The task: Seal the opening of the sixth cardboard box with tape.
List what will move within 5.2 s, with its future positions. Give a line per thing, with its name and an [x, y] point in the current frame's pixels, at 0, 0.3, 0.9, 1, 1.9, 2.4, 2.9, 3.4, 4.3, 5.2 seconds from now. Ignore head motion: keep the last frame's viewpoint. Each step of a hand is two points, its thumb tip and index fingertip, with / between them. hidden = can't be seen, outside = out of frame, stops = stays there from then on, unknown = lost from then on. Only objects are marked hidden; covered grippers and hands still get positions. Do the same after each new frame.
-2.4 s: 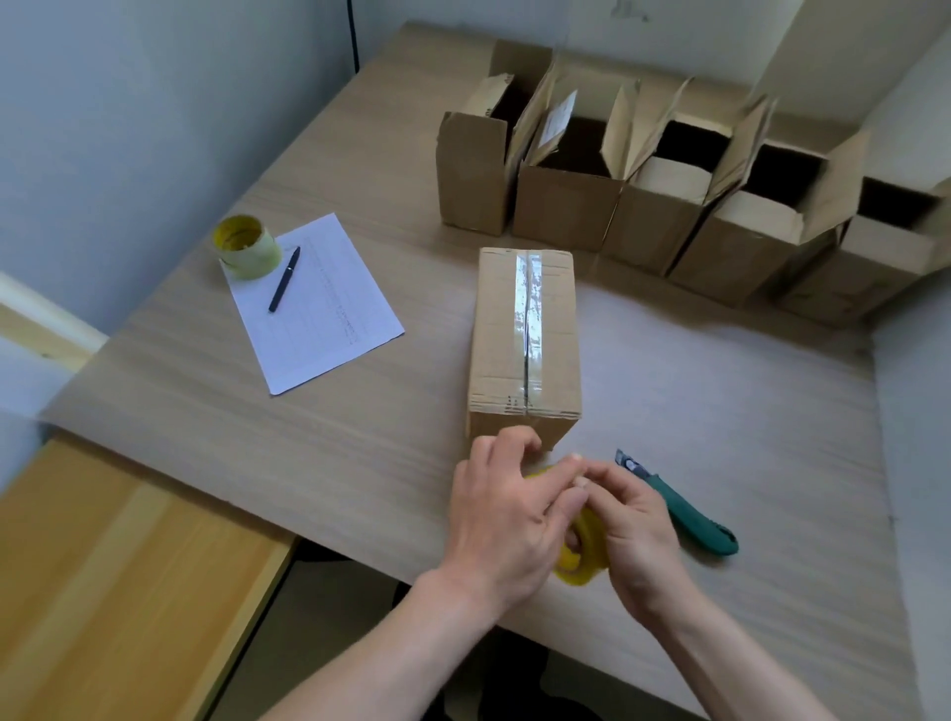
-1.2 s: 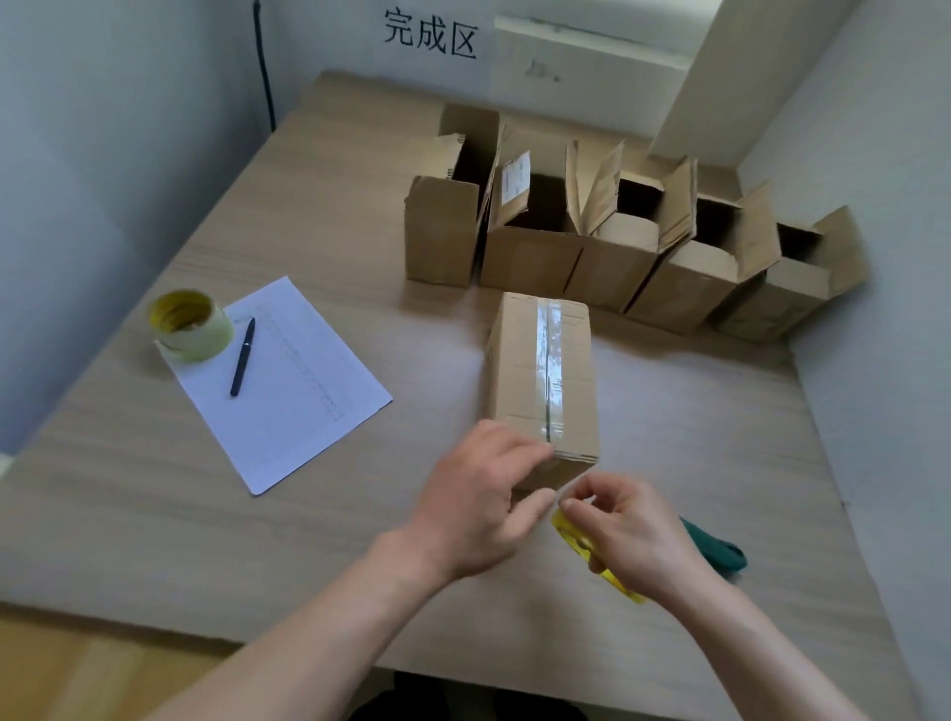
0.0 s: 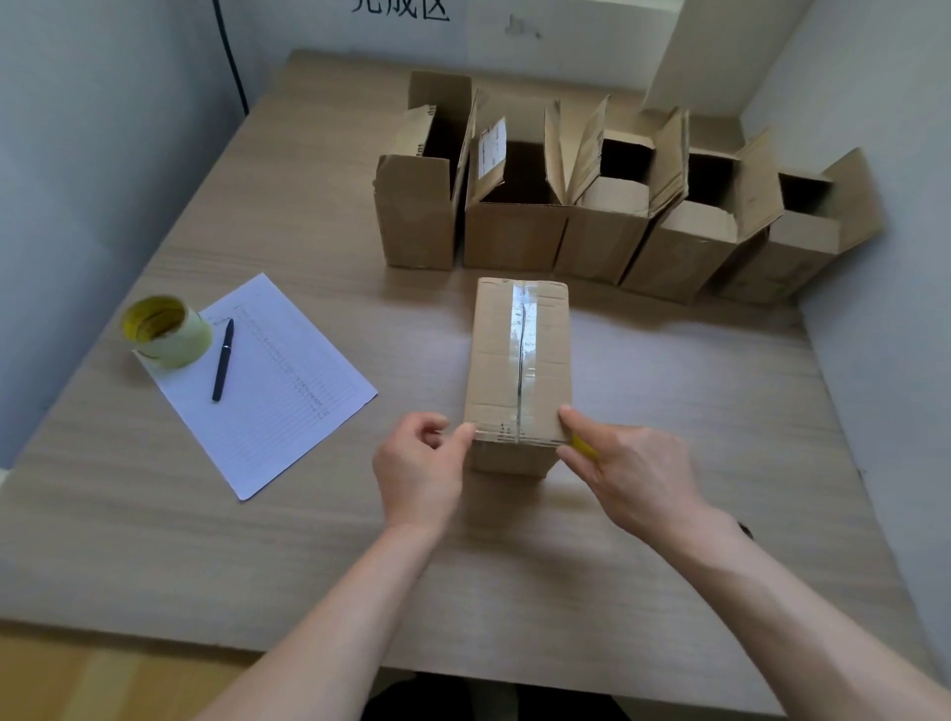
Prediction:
yellow tape roll: [587, 446] [588, 443] [600, 446] [605, 456] [627, 364] [634, 364] [625, 352] [607, 405] [656, 398] [581, 381]
green utility knife: [744, 531] [744, 531] [744, 531] [744, 531] [744, 531] [642, 473] [629, 494] [655, 519] stops
left hand: [467, 423]/[449, 421] [534, 446]/[529, 384] [531, 440]/[541, 416] [530, 436]/[569, 402] [607, 396]/[604, 373] [611, 396]/[610, 373] [606, 375]/[609, 365] [594, 381]/[610, 373] [557, 421]/[576, 393] [546, 395]/[504, 354]
right hand: [558, 450]/[561, 409] [556, 450]/[560, 408] [590, 473]/[573, 397] [610, 485]/[587, 402] [662, 470]/[686, 420] [628, 501]/[623, 460] [624, 518]/[636, 487] [601, 381]/[600, 328] [653, 375]/[656, 396] [583, 370]/[577, 375]

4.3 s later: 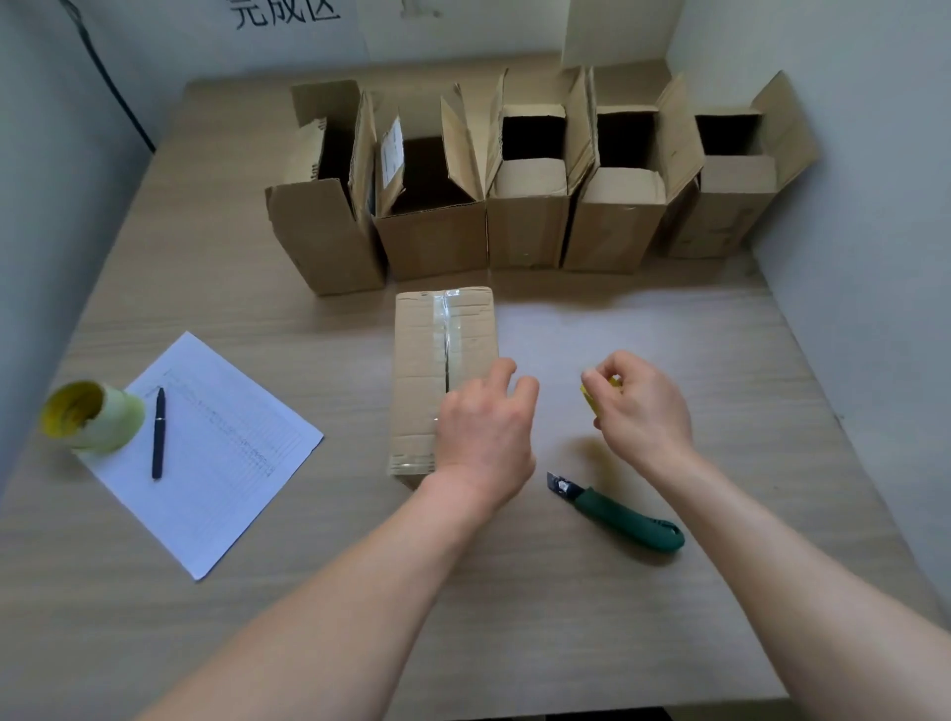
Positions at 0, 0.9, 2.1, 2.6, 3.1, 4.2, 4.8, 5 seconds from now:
narrow cardboard box with torn label: [444, 387] [448, 390] [400, 357] [384, 349] [384, 349] [404, 342] [404, 396] [404, 396]
yellow tape roll: [599, 392] [518, 389] [533, 432] [464, 469] [485, 474] [485, 354] [488, 421] [485, 426]
left hand: [499, 438]/[515, 403] [479, 415]/[433, 377] [420, 401]/[451, 342] [444, 447]/[443, 434] [364, 436]/[365, 451] [429, 400]/[405, 335] [450, 467]/[408, 408] [457, 457]/[397, 404]
right hand: [591, 369]/[599, 390] [518, 377]/[512, 383] [522, 425]/[522, 431] [458, 468]/[458, 472] [477, 459]/[446, 397] [466, 372]/[456, 345] [462, 460]/[456, 410] [471, 454]/[456, 416]

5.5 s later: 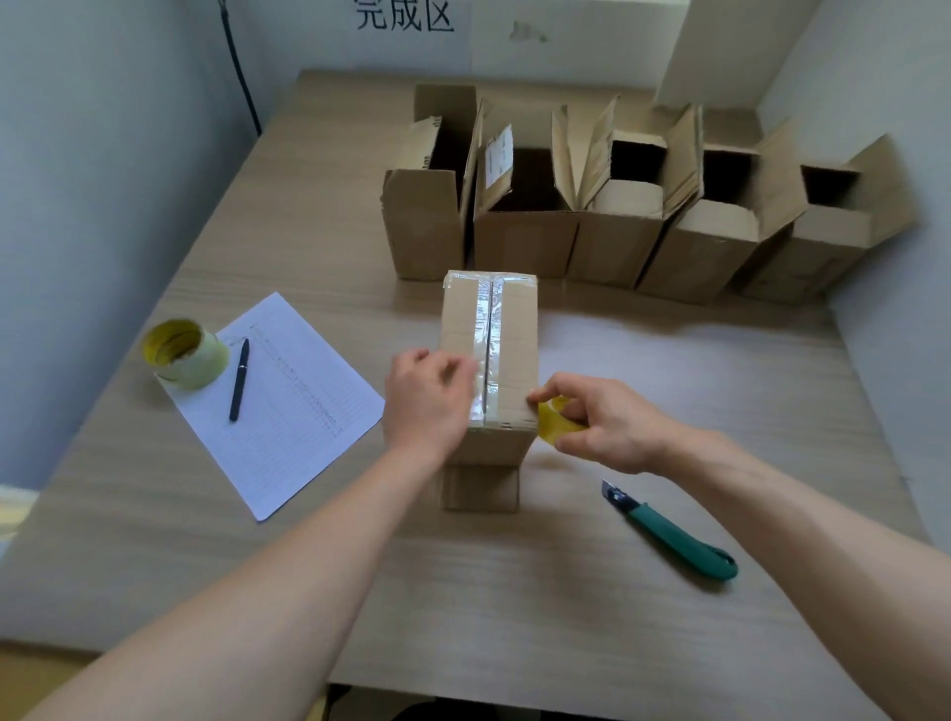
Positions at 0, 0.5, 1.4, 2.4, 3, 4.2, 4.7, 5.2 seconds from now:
yellow tape roll: [562, 419] [560, 432] [584, 368] [588, 368] [545, 398] [543, 361] stops
left hand: [477, 355]/[474, 366] [532, 400]/[550, 354] [563, 398]/[563, 373] [569, 394]/[566, 370] [547, 423]/[529, 379] [448, 372]/[443, 352] [475, 292]/[431, 250] [474, 360]/[441, 320]
right hand: [555, 440]/[531, 404] [548, 465]/[539, 384] [651, 518]/[670, 474] [605, 423]/[634, 376] [540, 408]/[532, 394] [538, 360]/[534, 359] [528, 349]/[526, 356] [534, 348]/[532, 355]

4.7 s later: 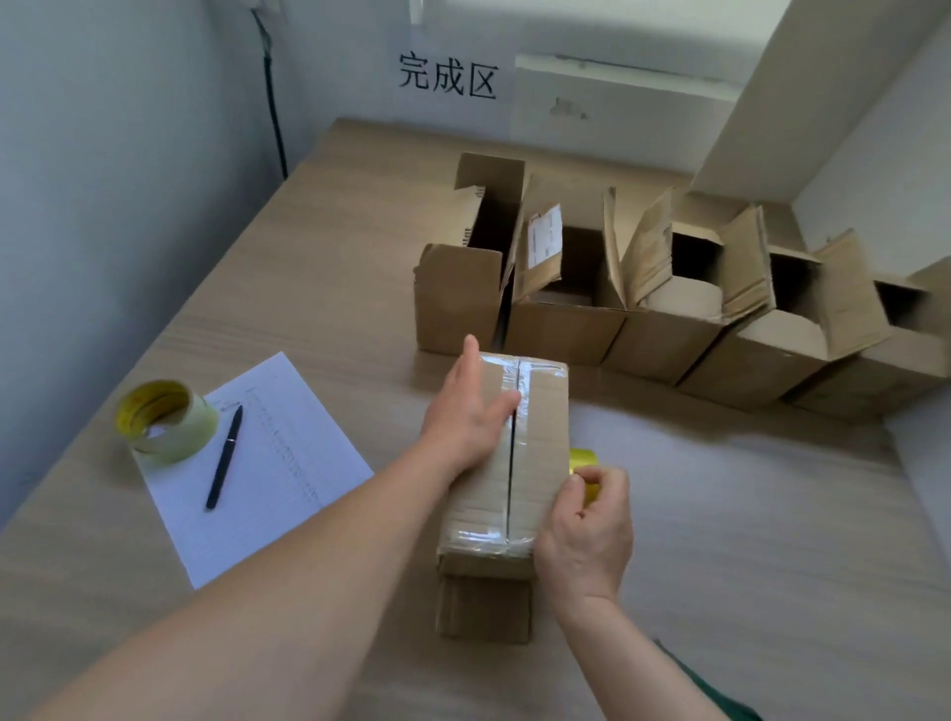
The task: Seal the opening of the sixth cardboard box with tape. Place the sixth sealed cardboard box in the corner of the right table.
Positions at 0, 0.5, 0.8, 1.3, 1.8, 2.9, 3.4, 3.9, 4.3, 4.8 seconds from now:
narrow cardboard box with torn label: [504, 476] [515, 472] [512, 474] [506, 477] [512, 481] [530, 522] [523, 537] [694, 460] [920, 496] outside
yellow tape roll: [585, 474] [587, 476] [590, 516] [648, 629] outside outside outside outside hidden hidden
left hand: [515, 390]/[467, 335] [513, 480]/[475, 425] [513, 474]/[471, 419] [514, 475]/[479, 425] [517, 480]/[479, 427] [561, 553]/[512, 510] [482, 561]/[499, 570] [645, 465]/[666, 454] [911, 480]/[877, 452] outside/[920, 420]
right hand: [579, 475]/[575, 483] [585, 473]/[580, 480] [602, 496]/[599, 497] [643, 666]/[694, 651] outside [551, 510]/[563, 501] [501, 560]/[562, 503] [789, 444]/[768, 452] outside outside

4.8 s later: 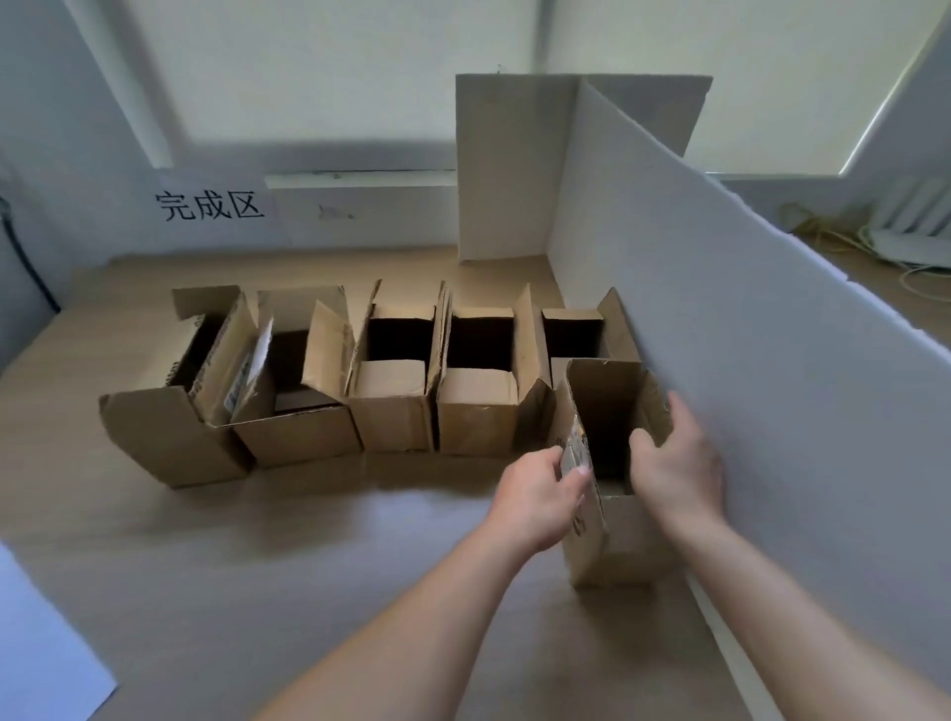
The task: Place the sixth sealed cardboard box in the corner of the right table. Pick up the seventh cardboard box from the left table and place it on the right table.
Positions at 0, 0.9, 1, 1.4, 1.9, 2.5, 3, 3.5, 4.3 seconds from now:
right hand: [641, 431]/[669, 392] outside unknown

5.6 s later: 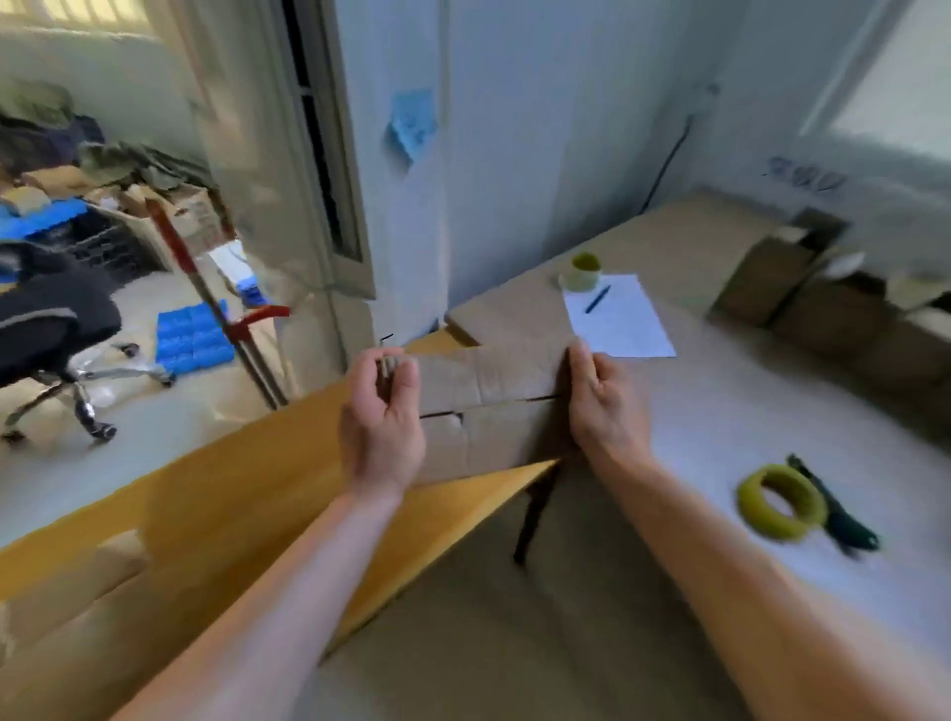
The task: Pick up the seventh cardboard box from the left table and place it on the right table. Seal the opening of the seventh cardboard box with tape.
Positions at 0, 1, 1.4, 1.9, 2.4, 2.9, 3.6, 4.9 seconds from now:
yellow tape roll: [782, 502] [782, 502] [782, 502] [782, 502] [796, 503] [791, 338] [772, 346] [742, 347]
cardboard box with white shipping label: [483, 412] [711, 371] [711, 371] [721, 375] [729, 377] [722, 390] [702, 386] [702, 386]
left hand: [408, 362]/[409, 362] [683, 318]/[681, 327] [746, 368]/[727, 342] [743, 362]/[725, 355] [742, 360]/[724, 355] [732, 367]/[721, 343] [765, 307]/[776, 313] [644, 343]/[653, 344]
right hand: [581, 337]/[571, 385] [792, 361]/[777, 383] [790, 360]/[786, 371] [793, 364]/[786, 373] [795, 528]/[788, 521] [826, 320]/[821, 342] [801, 320]/[798, 340] [767, 331]/[776, 317]

